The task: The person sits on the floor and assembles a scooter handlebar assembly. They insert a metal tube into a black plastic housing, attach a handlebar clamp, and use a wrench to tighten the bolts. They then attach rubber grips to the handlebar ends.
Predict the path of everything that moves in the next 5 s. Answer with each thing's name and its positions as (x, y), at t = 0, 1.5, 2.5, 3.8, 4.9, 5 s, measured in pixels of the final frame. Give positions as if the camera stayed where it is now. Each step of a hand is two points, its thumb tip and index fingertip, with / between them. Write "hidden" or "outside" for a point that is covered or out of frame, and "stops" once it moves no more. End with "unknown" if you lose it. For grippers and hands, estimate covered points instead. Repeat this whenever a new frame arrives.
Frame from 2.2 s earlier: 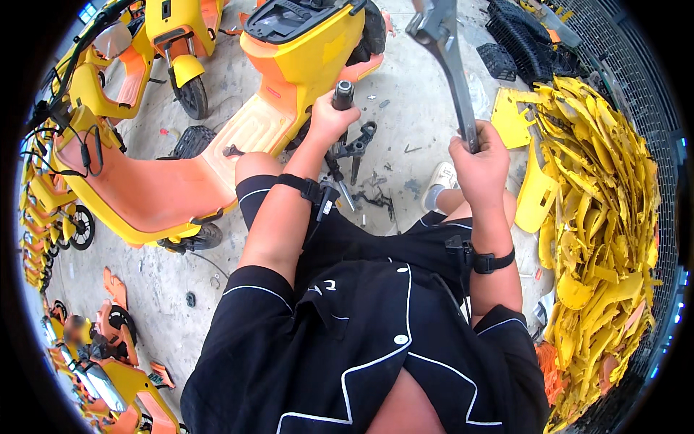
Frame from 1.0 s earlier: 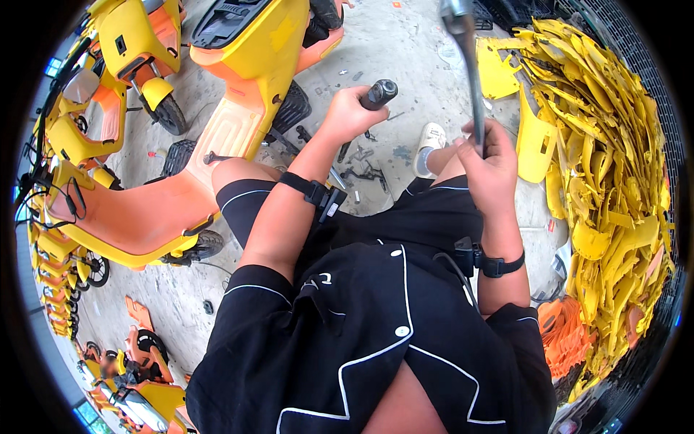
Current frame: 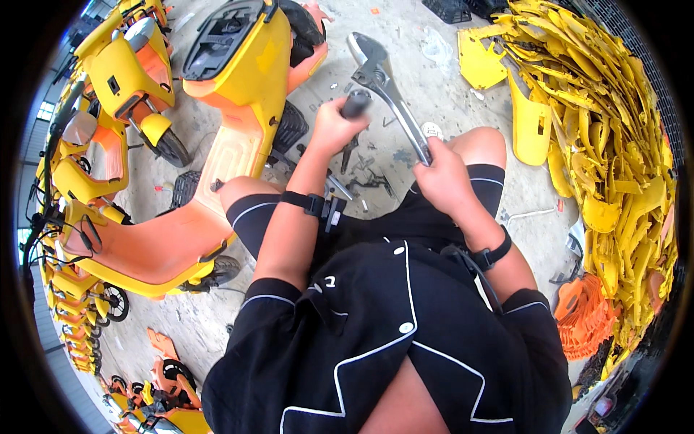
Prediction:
black and chrome scooter fork assembly: (352, 109) (334, 104) (326, 107) (296, 167) (307, 188) (310, 195)
large silver adjustable wrench: (395, 101) (477, 68) (382, 74) (378, 183) (336, 188) (336, 188)
left hand: (367, 118)/(364, 112) (351, 114)/(345, 111) (342, 114)/(336, 110) (314, 167)/(308, 159) (325, 191)/(320, 179) (328, 196)/(324, 183)
right hand: (422, 161)/(427, 157) (453, 123)/(459, 118) (410, 141)/(414, 133) (377, 202)/(385, 199) (375, 114)/(372, 116) (369, 118)/(368, 119)

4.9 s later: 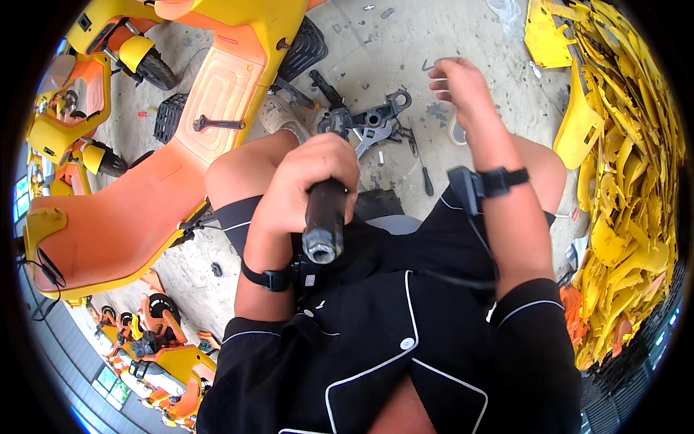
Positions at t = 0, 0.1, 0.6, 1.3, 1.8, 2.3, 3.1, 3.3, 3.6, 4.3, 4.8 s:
black and chrome scooter fork assembly: (327, 195) (332, 207) (337, 158) (357, 173) (427, 51) (469, 56) (498, 83) (497, 80) (501, 78) (489, 76) (500, 97)
left hand: (355, 202)/(351, 187) (358, 208)/(357, 195) (353, 200)/(345, 196) (379, 145)/(366, 126) (327, 86)/(324, 75) (370, 94)/(356, 58) (404, 116)/(396, 113) (401, 113)/(392, 110) (417, 123)/(410, 123) (412, 125)/(406, 125) (398, 109)/(389, 101)
right hand: (436, 71)/(430, 71) (430, 80)/(426, 76) (366, 149)/(365, 111) (342, 130)/(336, 106) (403, 35)/(406, 48) (552, 31)/(535, 50) (562, 37)/(565, 68) (561, 33)/(566, 65) (567, 30)/(568, 58) (551, 19)/(560, 48) (586, 62)/(579, 84)

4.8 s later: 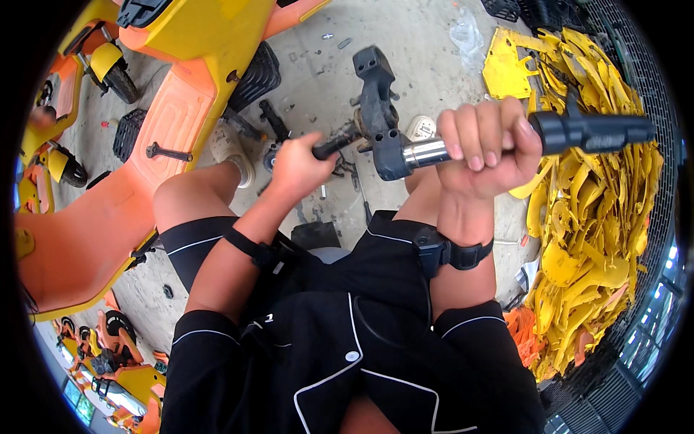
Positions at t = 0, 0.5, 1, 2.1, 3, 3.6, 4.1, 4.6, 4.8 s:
black and chrome scooter fork assembly: (428, 152) (424, 143) (409, 115) (382, 77) (260, 93) (230, 93) (228, 92) (189, 74) (181, 79)
long black-handled screwdriver: (364, 200) (364, 200) (364, 200) (364, 200) (364, 200) (362, 192) (361, 192) (356, 110) (323, 138)
left hand: (332, 154)/(324, 146) (278, 96)/(262, 113) (264, 96)/(251, 107) (258, 99)/(252, 83) (252, 80)/(229, 55) (149, 105)/(152, 95) (147, 105)/(151, 100) (209, 56)/(204, 58) (204, 63)/(199, 64)
right hand: (526, 120)/(513, 145) (516, 109)/(504, 128) (484, 84)/(476, 92) (356, 83)/(364, 58) (289, 111)/(294, 80) (365, 213)/(372, 213) (365, 213)/(369, 214) (383, 147)/(394, 146) (367, 174)/(378, 168)

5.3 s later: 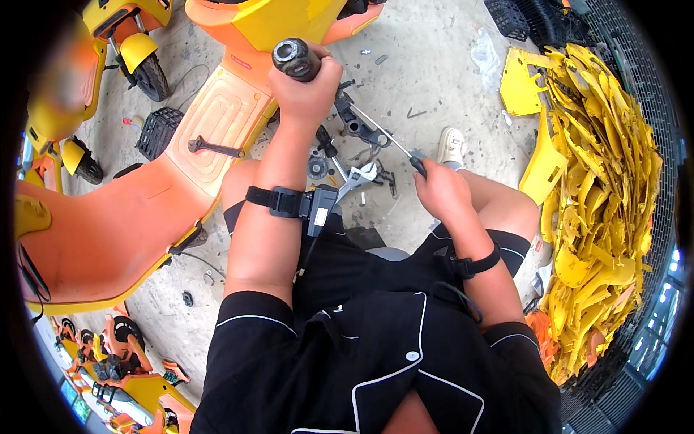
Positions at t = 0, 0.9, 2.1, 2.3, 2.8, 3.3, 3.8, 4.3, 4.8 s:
black and chrome scooter fork assembly: (304, 67) (330, 69) (331, 80) (316, 87) (326, 94) (310, 74) (335, 98) (348, 84) (314, 73)
long black-handled screwdriver: (395, 142) (375, 92) (391, 55) (372, 57) (381, 63) (379, 84) (384, 95) (406, 67) (356, 55)
left hand: (329, 58)/(325, 59) (355, 61)/(350, 58) (359, 79)/(354, 72) (347, 84)/(344, 78) (355, 92)/(350, 85) (338, 71)/(329, 67) (366, 92)/(347, 59) (385, 76)/(367, 51) (356, 60)/(337, 41)
right hand: (419, 175)/(428, 174) (399, 60)/(399, 46) outside outside outside (333, 30)/(343, 21) (336, 23)/(322, 22) (374, 24)/(353, 14) (431, 123)/(423, 125)

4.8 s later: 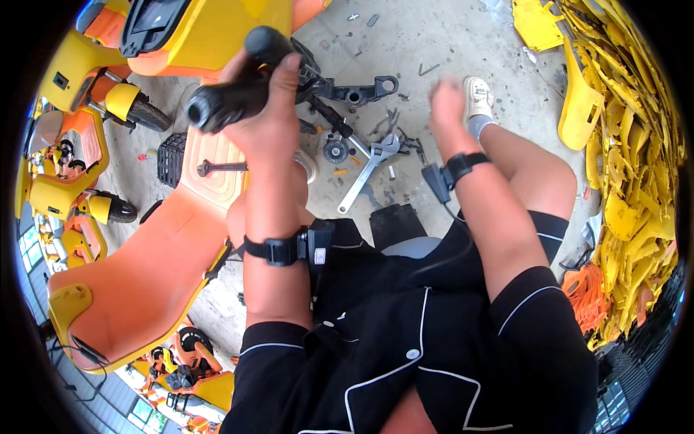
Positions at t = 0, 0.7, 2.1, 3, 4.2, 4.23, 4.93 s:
black and chrome scooter fork assembly: (252, 98) (262, 88) (258, 51) (259, 46) (281, 37) (284, 38) (270, 41)
large silver adjustable wrench: (368, 170) (367, 182) hidden (70, 278) (158, 201) (201, 165) (135, 294)
long black-handled screwdriver: (284, 60) (286, 83) (280, 17) (285, 17) (310, 16) (313, 16) (292, 19)
left hand: (295, 60)/(264, 47) (215, 94)/(195, 81) (299, 32)/(274, 15) (303, 32)/(278, 21) (327, 35)/(296, 4) (331, 34)/(299, 1) (311, 33)/(276, 18)
right hand: (441, 82)/(434, 85) (363, 174)/(364, 181) (356, 32)/(351, 65) (321, 52)/(353, 81) (352, 69)/(376, 81) (356, 77)/(380, 84) (366, 106)/(386, 113)

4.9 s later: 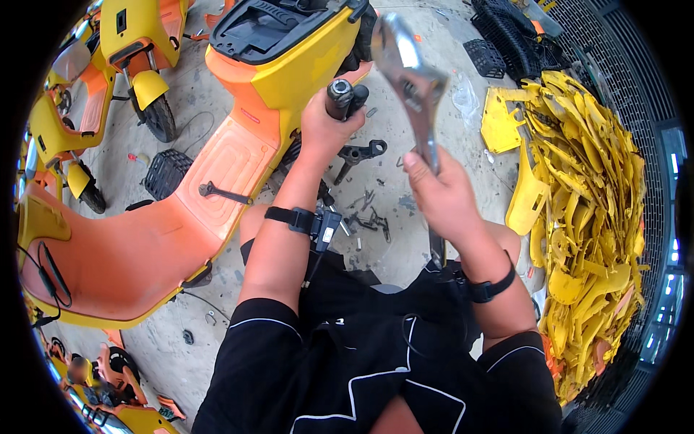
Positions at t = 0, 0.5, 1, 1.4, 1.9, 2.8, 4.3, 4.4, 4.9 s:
black and chrome scooter fork assembly: (338, 105) (339, 106) (343, 108) (350, 108) (354, 116) (314, 134) (319, 141) (320, 144) (341, 144)
large silver adjustable wrench: (425, 141) (436, 142) (425, 136) (409, 152) (410, 154) (400, 236) (387, 246) (384, 247) (376, 243)
long black-handled screwdriver: (358, 98) (357, 98) (363, 100) (369, 102) (374, 113) (336, 132) (301, 110) (303, 114) (323, 106)
left hand: (366, 111)/(348, 92) (362, 113)/(344, 95) (370, 116)/(355, 95) (371, 115)/(356, 100) (377, 125)/(361, 111) (345, 140)/(328, 116) (310, 105)/(284, 89) (312, 107)/(289, 93) (334, 112)/(318, 91)
right hand: (407, 158)/(409, 167) (416, 155)/(412, 169) (404, 152)/(405, 166) (394, 164)/(398, 172) (394, 162)/(397, 174) (388, 244)/(390, 248) (382, 249)/(390, 251) (378, 249)/(385, 252) (370, 250)/(379, 250)

